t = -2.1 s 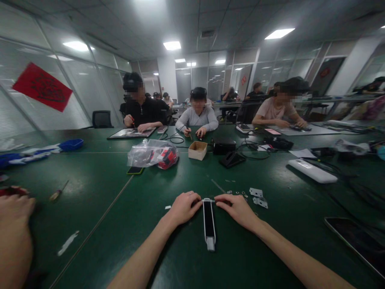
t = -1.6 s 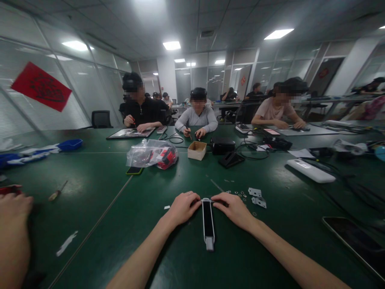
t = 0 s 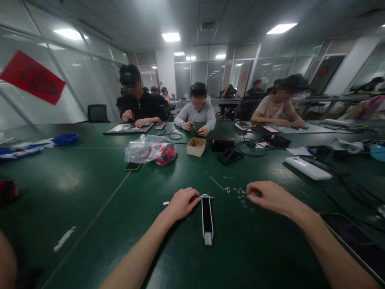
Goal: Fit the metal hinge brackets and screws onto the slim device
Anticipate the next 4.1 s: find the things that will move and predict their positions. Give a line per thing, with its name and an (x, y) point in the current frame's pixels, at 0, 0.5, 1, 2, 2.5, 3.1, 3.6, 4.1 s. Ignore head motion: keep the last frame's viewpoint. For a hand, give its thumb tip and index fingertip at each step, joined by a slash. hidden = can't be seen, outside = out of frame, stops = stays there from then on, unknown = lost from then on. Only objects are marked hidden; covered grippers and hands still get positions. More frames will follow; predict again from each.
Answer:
right hand: (249, 197)/(248, 198) (257, 210)/(254, 212) (251, 209)/(251, 210) (251, 210)/(250, 210) (250, 210)/(250, 211) (250, 205)/(250, 207) (245, 204)/(245, 207) (244, 203)/(246, 205)

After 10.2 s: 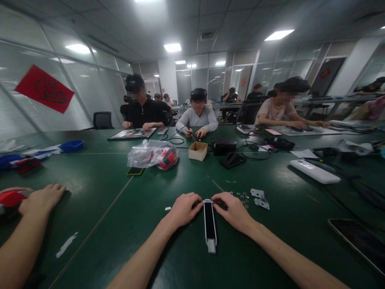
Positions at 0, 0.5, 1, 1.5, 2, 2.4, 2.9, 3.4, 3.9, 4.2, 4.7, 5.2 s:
small metal washer: hidden hidden hidden hidden hidden hidden (243, 204) (241, 203) (221, 199) (217, 201) stops
right hand: (215, 205)/(211, 202) (215, 205)/(211, 202) (216, 206)/(211, 201) (251, 195)/(248, 194) (248, 199)/(246, 200) (244, 202)/(244, 204) (244, 205)/(247, 209) (243, 204)/(243, 205) (225, 202)/(220, 199) (220, 204)/(216, 201) (218, 204)/(214, 202) (217, 204)/(212, 200)

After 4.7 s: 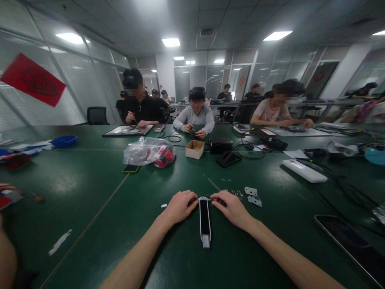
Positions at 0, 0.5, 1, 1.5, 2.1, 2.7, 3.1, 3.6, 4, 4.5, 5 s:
small metal washer: hidden hidden hidden hidden hidden (240, 204) (239, 204) (211, 199) stops
right hand: (213, 202)/(210, 199) (212, 201)/(207, 198) (211, 203)/(208, 198) (211, 203)/(208, 199) (225, 197)/(221, 195) (244, 206)/(242, 207) (240, 205)/(240, 206) (215, 200)/(210, 199) (214, 201)/(210, 199) stops

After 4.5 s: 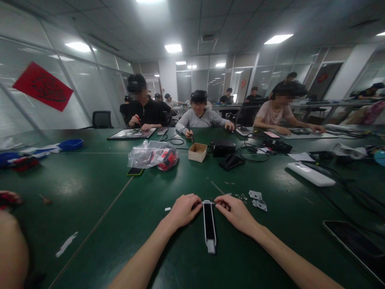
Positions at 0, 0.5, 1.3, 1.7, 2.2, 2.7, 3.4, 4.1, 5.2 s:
right hand: (217, 204)/(214, 203) (216, 205)/(213, 203) (215, 205)/(212, 204) (215, 205)/(212, 204) (215, 206)/(212, 202) (215, 206)/(212, 203) (217, 206)/(213, 204) (216, 206)/(213, 204) (245, 211)/(245, 212)

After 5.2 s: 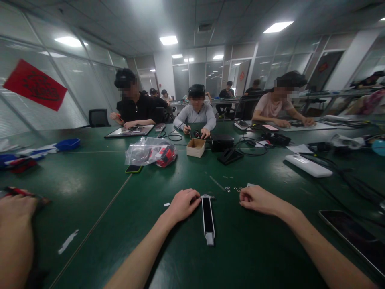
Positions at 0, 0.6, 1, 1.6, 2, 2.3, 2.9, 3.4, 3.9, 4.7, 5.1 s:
small metal washer: (240, 201) (226, 197) (216, 198) (213, 197) (213, 197) (212, 197) (211, 198) hidden hidden hidden hidden
right hand: (243, 204)/(242, 205) (227, 199)/(228, 201) (217, 199)/(217, 201) (214, 199)/(214, 198) (215, 201)/(213, 198) (213, 200)/(212, 198) (212, 200)/(211, 197) (237, 187)/(233, 186) (242, 188)/(238, 188) (239, 191)/(239, 193) (236, 194)/(240, 196)

